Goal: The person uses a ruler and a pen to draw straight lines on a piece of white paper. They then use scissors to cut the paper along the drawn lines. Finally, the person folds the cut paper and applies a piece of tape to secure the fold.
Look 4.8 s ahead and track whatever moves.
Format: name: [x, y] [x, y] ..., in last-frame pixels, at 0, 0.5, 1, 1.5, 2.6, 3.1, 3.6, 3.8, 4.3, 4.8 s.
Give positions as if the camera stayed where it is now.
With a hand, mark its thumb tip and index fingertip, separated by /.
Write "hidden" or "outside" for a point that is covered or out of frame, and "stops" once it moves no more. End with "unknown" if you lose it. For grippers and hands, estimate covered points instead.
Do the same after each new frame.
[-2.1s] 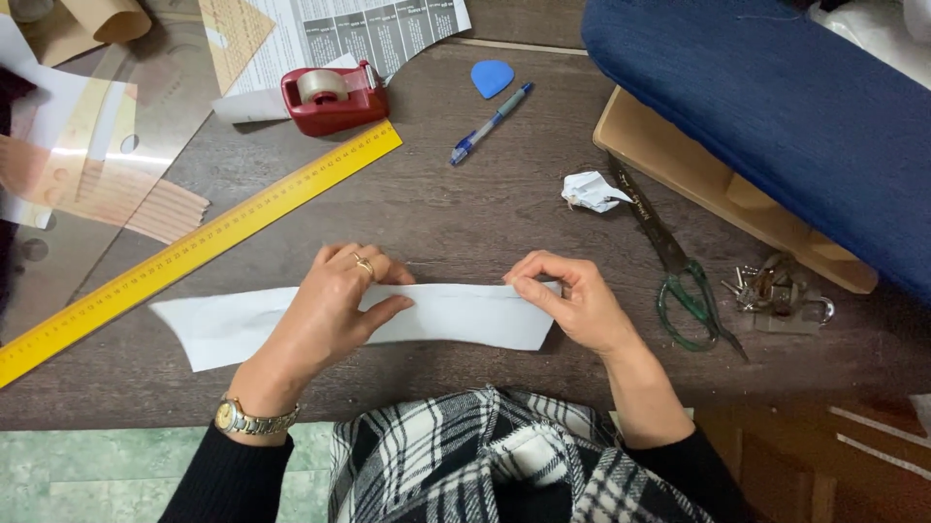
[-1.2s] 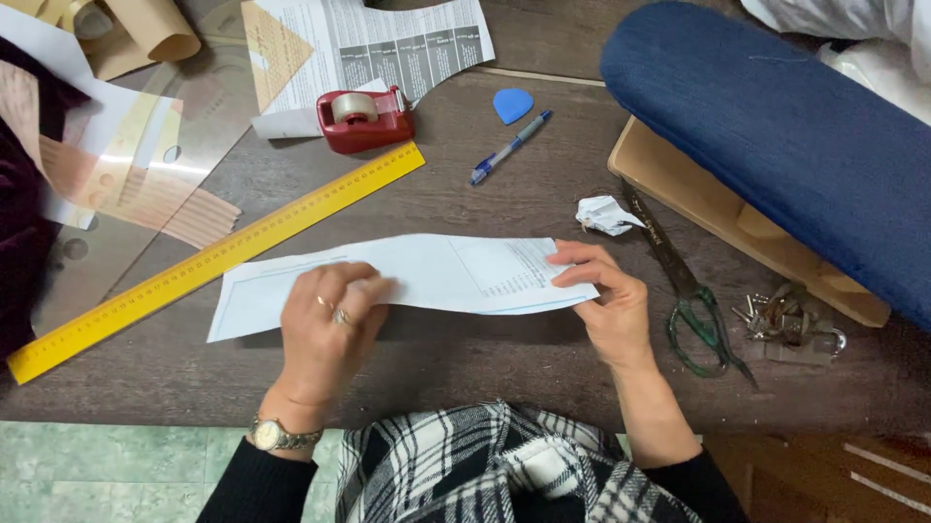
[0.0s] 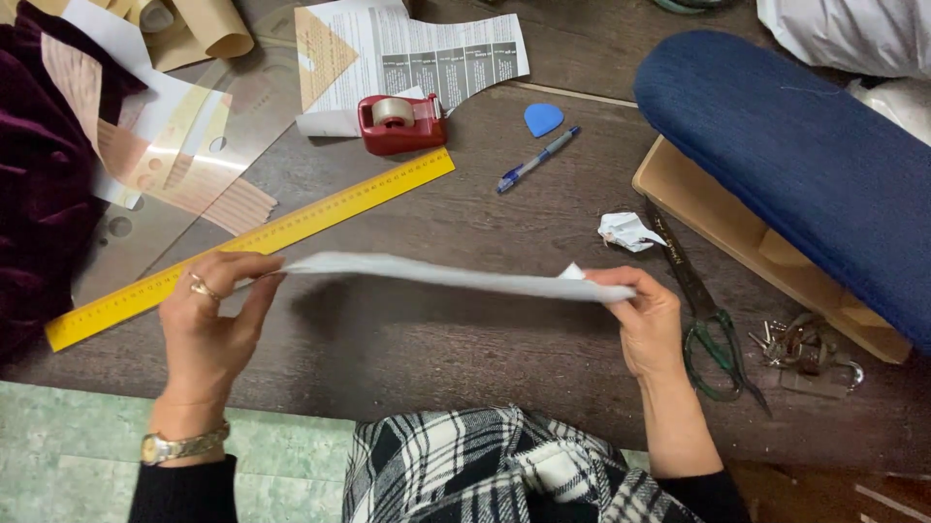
curved white paper strip: [433, 273] [431, 294] [434, 293] [436, 295] [401, 197] [397, 277] [415, 274] [413, 274] [422, 287] [423, 287]
left hand: [276, 269]/[273, 267] [404, 311]/[416, 275] [402, 321]/[387, 273] [349, 313]/[333, 268] [362, 267]/[347, 261] [407, 312]/[399, 317] [408, 310]/[415, 320] [408, 309]/[413, 320] [419, 318]/[421, 332] [419, 318]/[423, 333]
right hand: [596, 287]/[598, 283] [589, 287]/[621, 267] [551, 307]/[553, 294] [554, 304]/[555, 296] [569, 282]/[567, 272] [530, 293]/[530, 273] [565, 290]/[557, 282] [559, 298]/[551, 291] [553, 306]/[548, 306] [552, 305]/[547, 305]

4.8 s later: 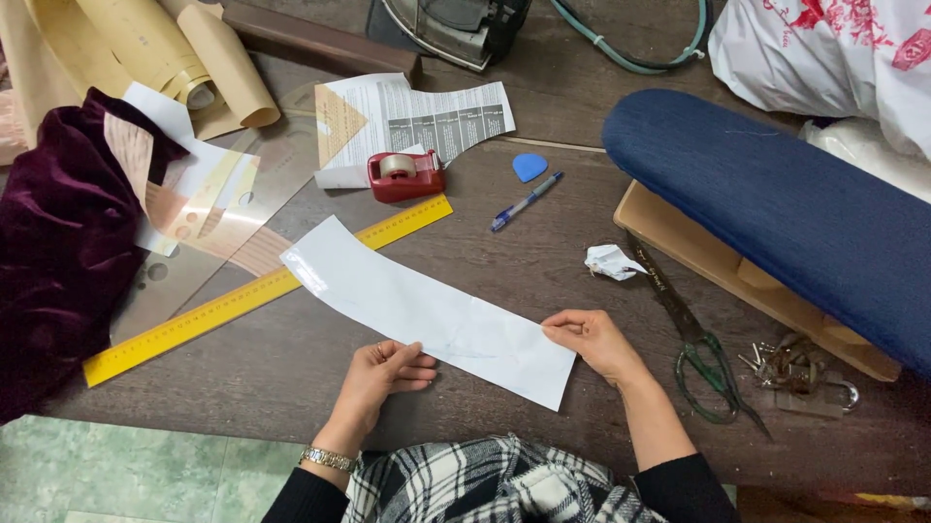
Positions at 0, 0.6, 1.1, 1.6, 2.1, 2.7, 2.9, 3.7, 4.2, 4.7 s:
crumpled white paper scrap: [611, 261] [611, 261] [611, 261] [611, 261] [611, 261] [611, 261] [611, 261] [609, 260] [591, 265] hidden
left hand: [420, 345]/[424, 359] [419, 345]/[424, 359] [419, 346]/[425, 359] [418, 345]/[425, 359] [419, 345]/[425, 358] [418, 345]/[424, 357] [418, 345]/[424, 359] [422, 343]/[427, 356] [456, 346]/[457, 374] [498, 308]/[509, 307]
right hand: [544, 331]/[540, 331] [544, 331]/[541, 323] [543, 331]/[542, 323] [543, 330]/[542, 322] [544, 330]/[541, 322] [544, 328]/[541, 320] [544, 329]/[541, 321] [624, 271]/[624, 256] [597, 269]/[596, 258] [479, 333]/[481, 324]

